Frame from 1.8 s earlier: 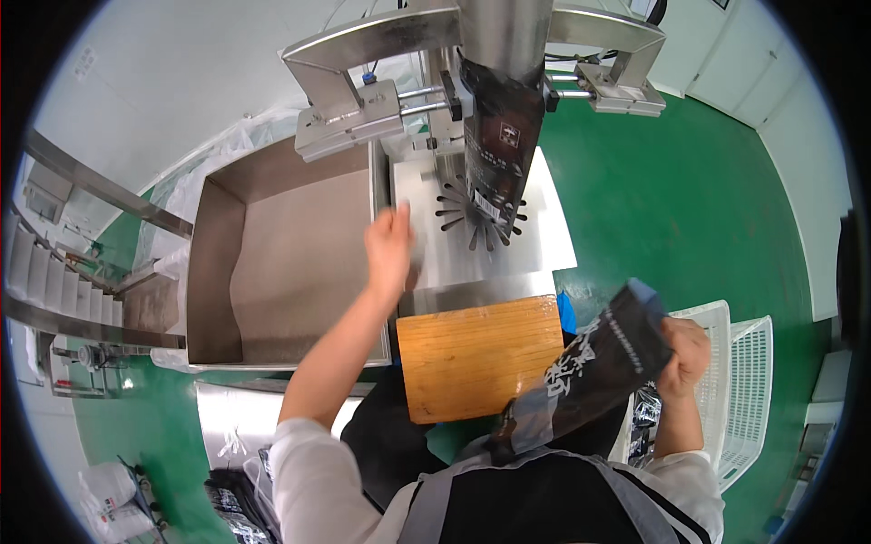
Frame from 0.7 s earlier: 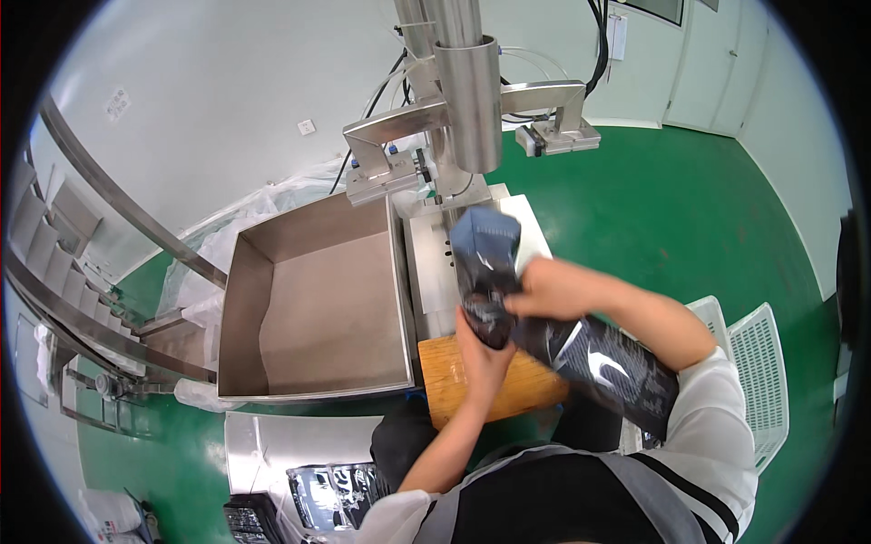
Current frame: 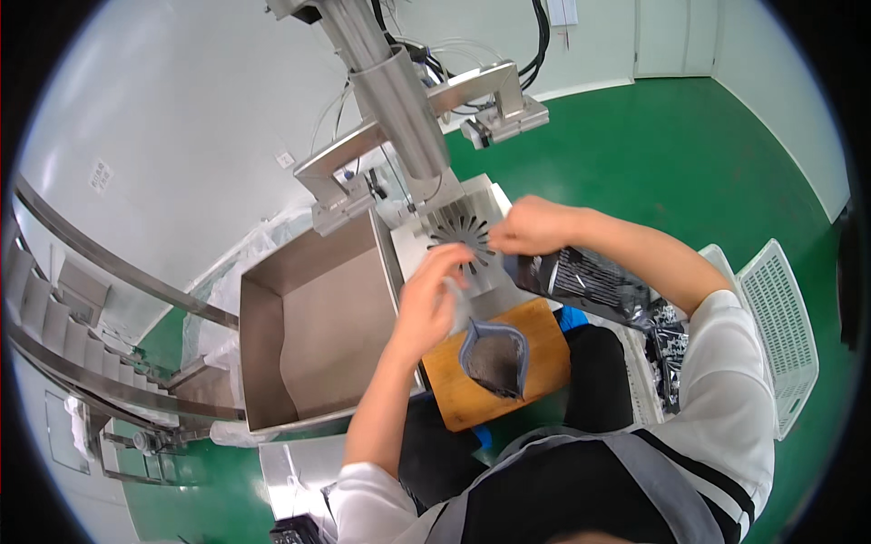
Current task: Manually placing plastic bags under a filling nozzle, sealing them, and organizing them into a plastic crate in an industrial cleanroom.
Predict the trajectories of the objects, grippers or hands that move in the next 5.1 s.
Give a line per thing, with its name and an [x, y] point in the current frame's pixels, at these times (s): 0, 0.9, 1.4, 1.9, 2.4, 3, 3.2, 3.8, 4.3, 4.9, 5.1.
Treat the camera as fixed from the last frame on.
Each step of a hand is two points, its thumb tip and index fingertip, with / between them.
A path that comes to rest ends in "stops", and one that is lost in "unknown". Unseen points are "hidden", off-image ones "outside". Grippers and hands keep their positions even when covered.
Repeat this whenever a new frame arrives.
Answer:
black printed plastic pouch: [494, 360] [494, 360] [494, 360] [498, 361] [491, 359] [487, 349] [501, 358] [499, 373] [503, 373] [505, 392] [508, 392]
black printed plastic pouch: [578, 282] [447, 198] [436, 207] [442, 199] stops
left hand: [443, 291]/[458, 264] [410, 211]/[404, 196] [380, 233]/[383, 236] [520, 414]/[467, 384] [476, 378]/[475, 378] [454, 380]/[458, 378] [449, 386]/[460, 393] [501, 326]/[500, 329] [471, 406]/[475, 406] [448, 394]/[446, 394] [444, 396]/[441, 397]
right hand: [503, 249]/[515, 247] [464, 197]/[477, 197] [460, 212]/[467, 209] [477, 343]/[460, 336] [531, 329]/[516, 317] [518, 307]/[516, 320] [515, 302]/[514, 317] [493, 311]/[500, 324] [512, 315]/[513, 329] [486, 387]/[494, 374] [526, 376]/[536, 368]

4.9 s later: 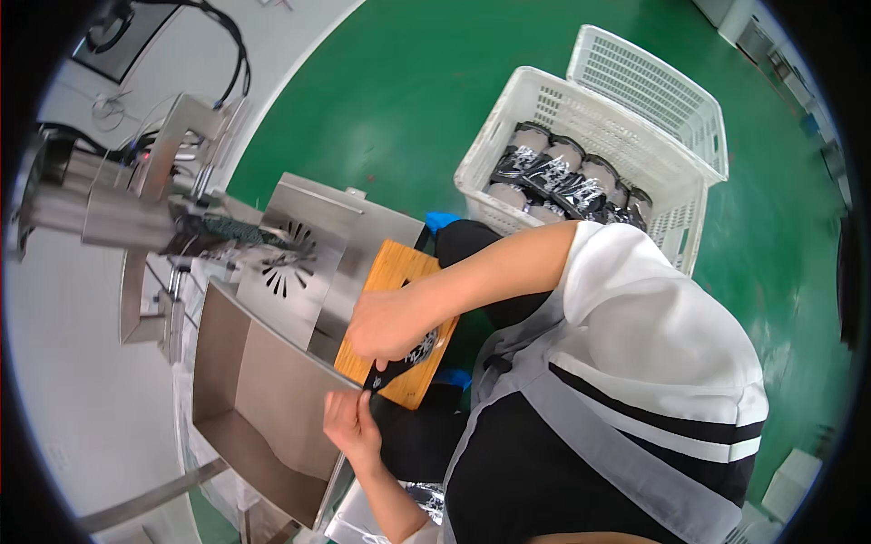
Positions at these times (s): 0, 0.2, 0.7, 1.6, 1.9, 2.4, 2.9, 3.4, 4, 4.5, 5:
black printed plastic pouch: [408, 350] [412, 347] [529, 242] [600, 199] [585, 192] [600, 221] stops
black printed plastic pouch: [423, 512] [423, 512] [423, 512] [423, 512] [423, 512] [427, 512] [428, 520] outside [313, 465] [325, 433] [323, 421]
left hand: [365, 391]/[363, 393] [365, 395]/[362, 398] [505, 374]/[501, 362] [355, 480]/[344, 477] [455, 479]/[436, 484] [445, 469]/[441, 477] [432, 481]/[445, 482] [410, 489]/[406, 494] [384, 367]/[386, 383] [391, 362]/[404, 373] [370, 379]/[376, 387]
right hand: [388, 360]/[387, 343] [412, 323]/[418, 307] [575, 147]/[570, 172] [617, 210]/[626, 195] [576, 164]/[570, 162] [442, 258]/[427, 254] [422, 344]/[413, 345] [428, 494]/[390, 504] [380, 368]/[374, 361] [392, 357]/[394, 351] [415, 379]/[379, 369]

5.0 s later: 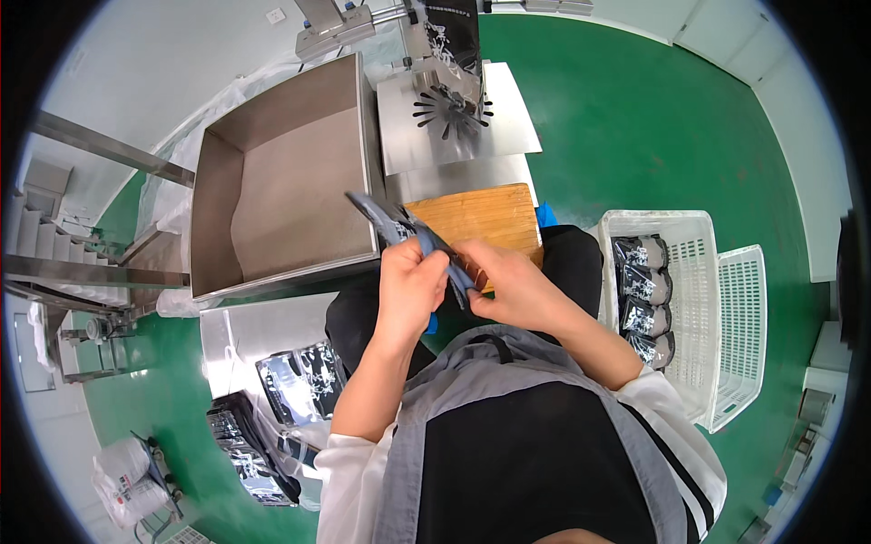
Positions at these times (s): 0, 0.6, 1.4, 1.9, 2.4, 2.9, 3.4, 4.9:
black printed plastic pouch: [411, 242] [447, 245] [442, 253] [416, 260] [405, 251] [424, 253] [405, 245] [475, 236]
left hand: [443, 255]/[445, 266] [461, 261]/[461, 264] [452, 267]/[461, 271] [452, 272]/[454, 282] [458, 266]/[458, 274] [454, 263]/[462, 269] [452, 263]/[457, 276] [540, 329]/[538, 327]
right hand: [469, 294]/[458, 257] [462, 265]/[463, 265] [466, 272]/[467, 269] [469, 283]/[478, 284] [467, 272]/[473, 272] [468, 276]/[475, 271] [466, 272]/[474, 267] [423, 231]/[452, 146]

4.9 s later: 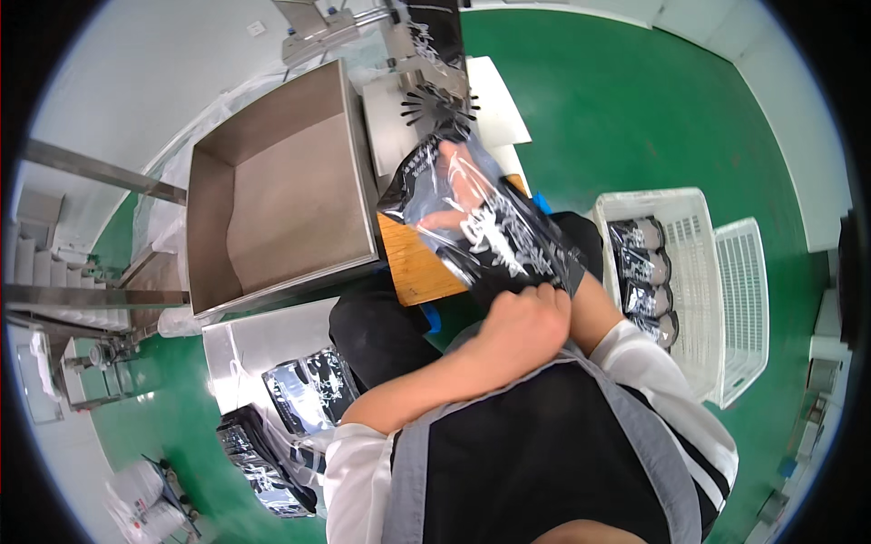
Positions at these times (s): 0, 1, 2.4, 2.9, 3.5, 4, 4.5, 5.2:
black printed plastic pouch: [435, 48] [435, 48] [428, 57] [442, 177] [437, 234] stops
black printed plastic pouch: [479, 224] [531, 238] [491, 111] [569, 267] [627, 192] [606, 152] [560, 132] [550, 123]
left hand: [550, 313]/[547, 311] [403, 185]/[408, 197] [455, 122]/[418, 85] [475, 235]/[424, 204] [385, 116]/[372, 99] [422, 3]/outside [393, 46]/[394, 38] [407, 19]/[420, 21]
right hand: [425, 225]/[449, 139] [486, 264]/[471, 222] [452, 65]/[466, 66] [477, 237]/[494, 232] [523, 222]/[525, 218] [534, 162]/[539, 161] [487, 127]/[497, 126] [475, 116]/[490, 118]

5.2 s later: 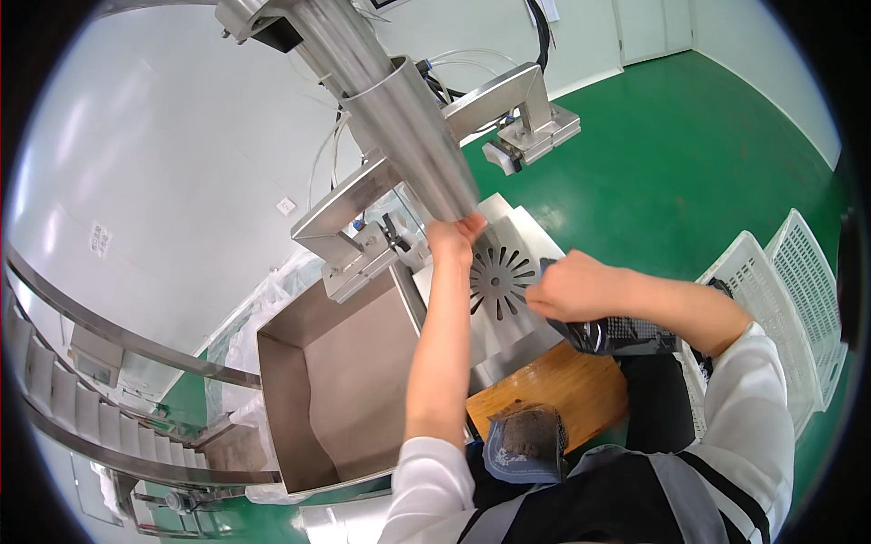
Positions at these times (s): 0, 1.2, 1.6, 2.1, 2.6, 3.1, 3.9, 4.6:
black printed plastic pouch: [525, 442] [525, 442] [525, 442] [525, 442] [525, 442] [557, 430] [556, 413] [568, 418]
black printed plastic pouch: [619, 326] [488, 224] [478, 223] [487, 228] [468, 221] stops
left hand: [436, 204]/[449, 201] [448, 265]/[438, 248] [407, 254]/[415, 252] [473, 251]/[484, 239] [444, 394]/[438, 383] [569, 443]/[516, 431] [520, 435]/[524, 426] [546, 362]/[555, 370]
right hand: [538, 307]/[552, 300] [509, 228]/[526, 234] [503, 232]/[522, 243] [512, 230]/[526, 245] [521, 384]/[492, 372] [514, 392]/[531, 381] [577, 353]/[578, 365] [569, 348]/[577, 366]

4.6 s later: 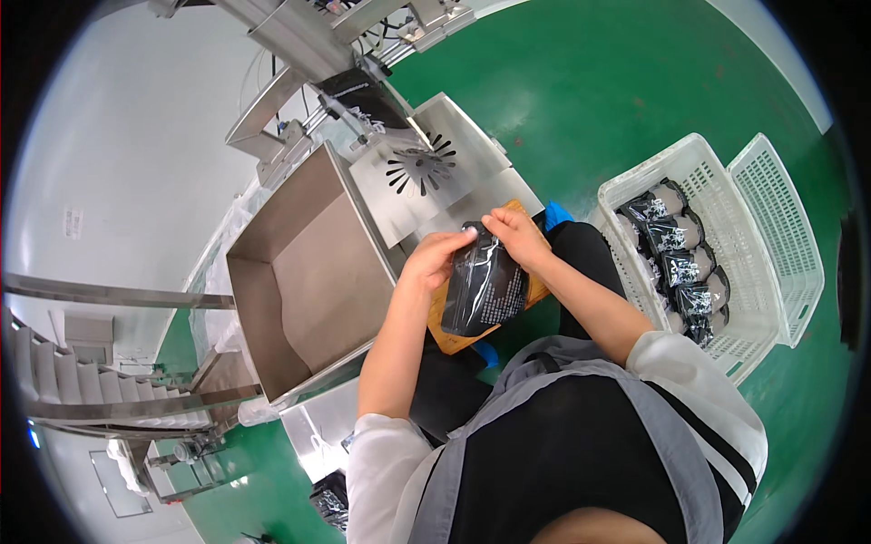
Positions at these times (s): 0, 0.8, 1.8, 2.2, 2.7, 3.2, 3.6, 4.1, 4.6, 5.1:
black printed plastic pouch: [483, 283] [477, 268] [593, 288] [782, 287] [748, 318] [733, 315] [719, 323] [710, 305] [692, 329] [692, 329]
black printed plastic pouch: hidden hidden hidden hidden hidden hidden hidden hidden [389, 446] [377, 430]
left hand: [462, 231]/[474, 241] [453, 309]/[454, 313] [529, 275]/[509, 278] [674, 252]/[669, 258] [487, 277]/[482, 287] [440, 314]/[437, 324] [440, 300]/[435, 318] [424, 300]/[426, 309] [427, 433]/[422, 436] [367, 453]/[368, 451]
right hand: [483, 218]/[493, 235] [483, 206]/[489, 220] [668, 285]/[668, 275] [743, 306]/[742, 304] [704, 325]/[713, 316] [698, 313]/[702, 312] [732, 326]/[732, 326] [728, 323]/[738, 325] [704, 255]/[700, 248] [563, 304]/[549, 290]

